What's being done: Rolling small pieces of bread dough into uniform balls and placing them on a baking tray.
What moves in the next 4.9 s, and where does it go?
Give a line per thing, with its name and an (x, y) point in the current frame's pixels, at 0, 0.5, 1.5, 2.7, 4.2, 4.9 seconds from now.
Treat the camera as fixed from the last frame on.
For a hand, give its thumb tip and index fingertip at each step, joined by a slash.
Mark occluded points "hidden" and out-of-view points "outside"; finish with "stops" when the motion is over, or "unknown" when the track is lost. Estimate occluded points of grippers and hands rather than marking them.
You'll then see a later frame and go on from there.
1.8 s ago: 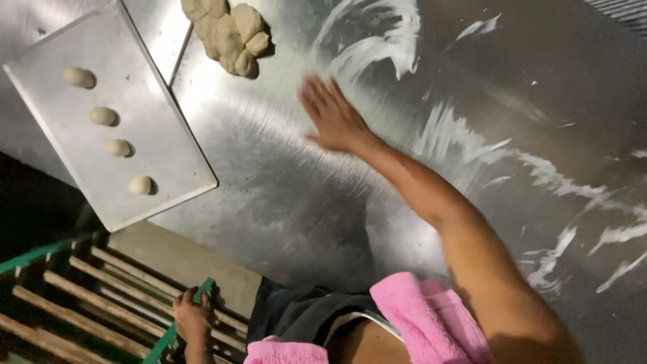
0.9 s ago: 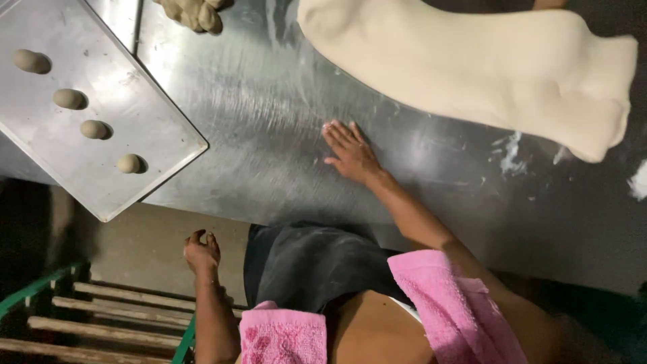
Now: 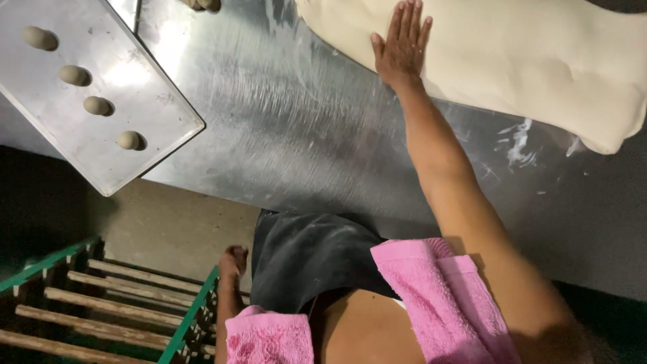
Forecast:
small dough ball: hidden hidden hidden hidden outside (255, 178)
small dough ball: hidden hidden hidden hidden outside (387, 193)
left hand: (242, 243)/(242, 244) (300, 68)/(292, 51) (305, 73)/(288, 48) (169, 236)/(161, 232) (207, 5)/outside (267, 182)/(272, 172)
right hand: (374, 33)/(402, 4) (375, 110)/(396, 70) (397, 85)/(429, 51) (251, 81)/(251, 61) outside (368, 188)/(377, 187)

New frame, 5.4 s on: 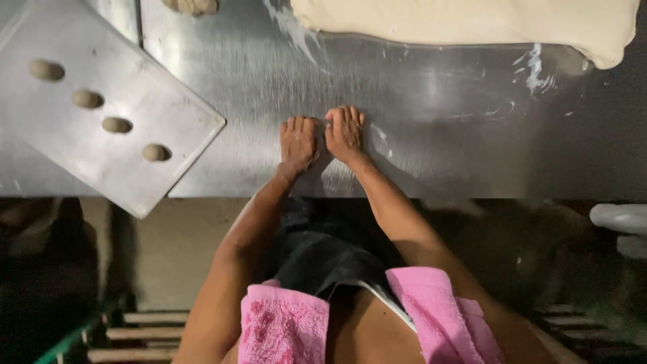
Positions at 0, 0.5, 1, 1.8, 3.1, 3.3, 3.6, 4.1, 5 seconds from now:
metal baking tray: (96, 101) (96, 101) (96, 101) (96, 101) (96, 101) (96, 101) (96, 101) (96, 101) (19, 123)
small dough ball: (299, 135) (256, 146) (278, 147) (303, 142) (269, 157) (260, 178) (163, 172) (31, 117) (22, 127)
small dough ball: (342, 123) (364, 141) (347, 140) (334, 121) (308, 135) (310, 154) (278, 120) (67, 66) (69, 74)
left hand: (315, 133)/(314, 125) (274, 137)/(271, 133) (291, 150)/(290, 137) (315, 141)/(317, 133) (287, 158)/(286, 137) (272, 179)/(275, 165) (188, 163)/(176, 156) (70, 117)/(51, 110) (138, 213)/(150, 217)
right hand: (328, 122)/(331, 118) (349, 134)/(358, 135) (337, 141)/(338, 134) (329, 123)/(324, 115) (305, 130)/(312, 116) (315, 159)/(311, 144) (279, 122)/(283, 108) (100, 75)/(83, 57) (155, 79)/(166, 70)

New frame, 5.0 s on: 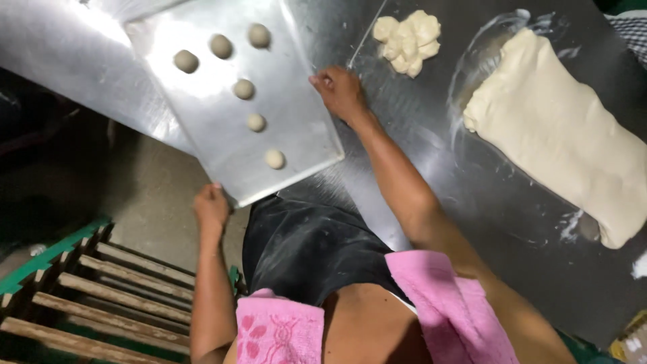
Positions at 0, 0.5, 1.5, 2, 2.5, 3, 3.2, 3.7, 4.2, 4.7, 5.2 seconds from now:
metal baking tray: (239, 91) (253, 99) stops
small dough ball: hidden hidden (406, 197) (394, 176) (361, 182) (372, 201) (351, 191) (400, 193) (382, 169) (375, 192) (413, 170)
small dough ball: hidden hidden (431, 202) (446, 218) (447, 216) (429, 219) (445, 225) (431, 192) (460, 204) (447, 221) (458, 187)
left hand: (217, 183)/(222, 189) (220, 186)/(209, 181) (404, 200)/(402, 191) (391, 174)/(391, 169) (365, 187)/(363, 178) (370, 202)/(373, 196) (351, 191)/(351, 186) (398, 192)/(404, 187) (383, 168)/(387, 159) (371, 189)/(377, 181) (407, 169)/(416, 162)
right hand: (318, 77)/(328, 72) (412, 87)/(419, 70) (425, 196)/(429, 192) (431, 207)/(431, 208) (427, 212)/(431, 207) (413, 209)/(416, 206) (427, 216)/(431, 218) (414, 184)/(418, 182) (443, 190)/(448, 192) (434, 210)/(437, 209) (443, 178)/(448, 174)

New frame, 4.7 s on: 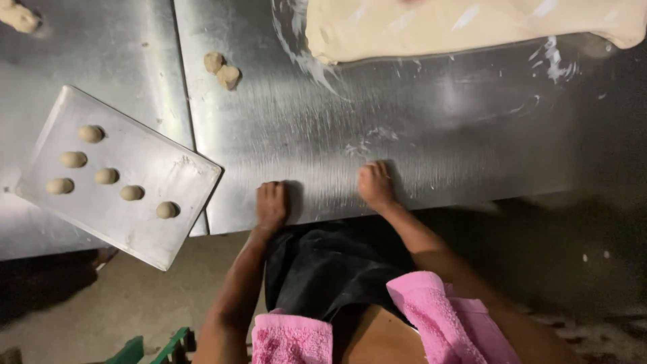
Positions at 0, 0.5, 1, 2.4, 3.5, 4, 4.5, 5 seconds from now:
small dough ball: (273, 197) (291, 155) (258, 176) (113, 241) (47, 235) (79, 219) stops
small dough ball: (373, 176) (350, 139) (367, 148) (215, 169) (118, 167) stops
small dough ball: (213, 62) (213, 62) (213, 62) (213, 62) (249, 93) (288, 181) (277, 206) (299, 164)
small dough ball: (228, 77) (228, 77) (228, 77) (228, 77) (249, 101) (301, 175) (381, 191) (363, 143)
left hand: (281, 195)/(281, 185) (299, 157)/(301, 145) (274, 172)/(271, 164) (166, 226)/(151, 218) (129, 231)/(105, 228) (286, 186)/(283, 171) (289, 211)/(290, 203) (317, 164)/(312, 157)
right hand: (363, 172)/(363, 170) (343, 139)/(342, 133) (363, 145)/(362, 139) (232, 168)/(230, 152) (243, 100)/(227, 83) (300, 165)/(305, 161) (372, 188)/(379, 183) (350, 139)/(354, 136)

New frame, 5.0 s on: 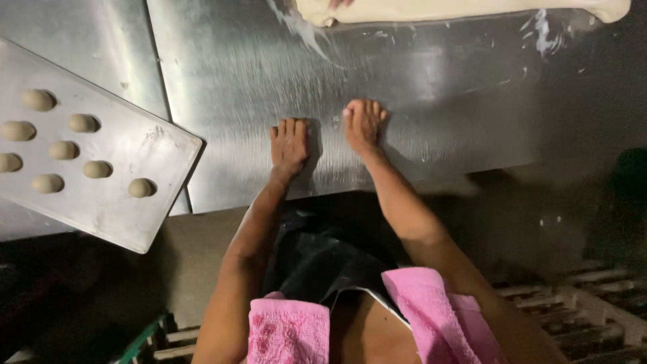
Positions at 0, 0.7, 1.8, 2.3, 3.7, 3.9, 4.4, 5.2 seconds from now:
small dough ball: (290, 135) (271, 144) (289, 155) (268, 127) (270, 122) (275, 153) (272, 147) (244, 175)
small dough ball: (359, 115) (364, 126) (329, 130) (356, 108) (333, 103) (329, 132) (327, 124) (300, 151)
left hand: (310, 136)/(304, 128) (289, 137)/(284, 134) (298, 155)/(299, 142) (278, 122)/(278, 113) (279, 125)/(280, 109) (287, 152)/(289, 139) (284, 144)/(286, 134) (246, 179)/(247, 167)
right hand: (345, 110)/(351, 107) (346, 121)/(352, 120) (322, 132)/(320, 123) (347, 99)/(350, 93) (333, 106)/(331, 96) (326, 130)/(323, 122) (326, 120)/(323, 114) (314, 150)/(311, 137)

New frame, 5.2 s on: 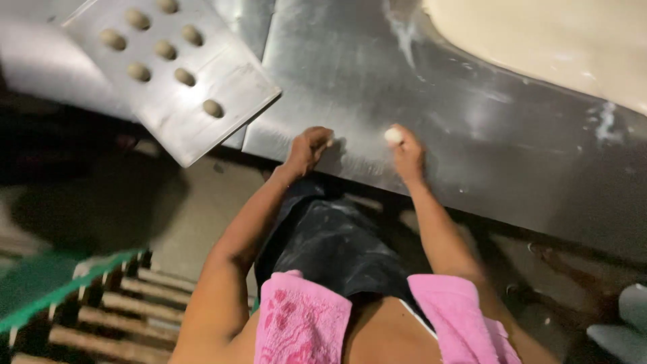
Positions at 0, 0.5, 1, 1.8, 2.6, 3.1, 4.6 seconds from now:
small dough ball: (327, 140) (151, 129) (171, 132) stops
small dough ball: (393, 135) (204, 98) (230, 100) stops
long strip of dough: hidden hidden hidden outside outside outside (390, 107)
left hand: (323, 144)/(329, 134) (167, 130)/(149, 119) (188, 130)/(167, 120) (265, 124)/(256, 115) (264, 163)/(255, 152) (290, 145)/(284, 137) (370, 89)/(349, 53)
right hand: (392, 141)/(394, 128) (223, 106)/(216, 87) (338, 86)/(350, 69) (528, 196)/(531, 196) (641, 181)/outside outside (403, 96)/(441, 75)

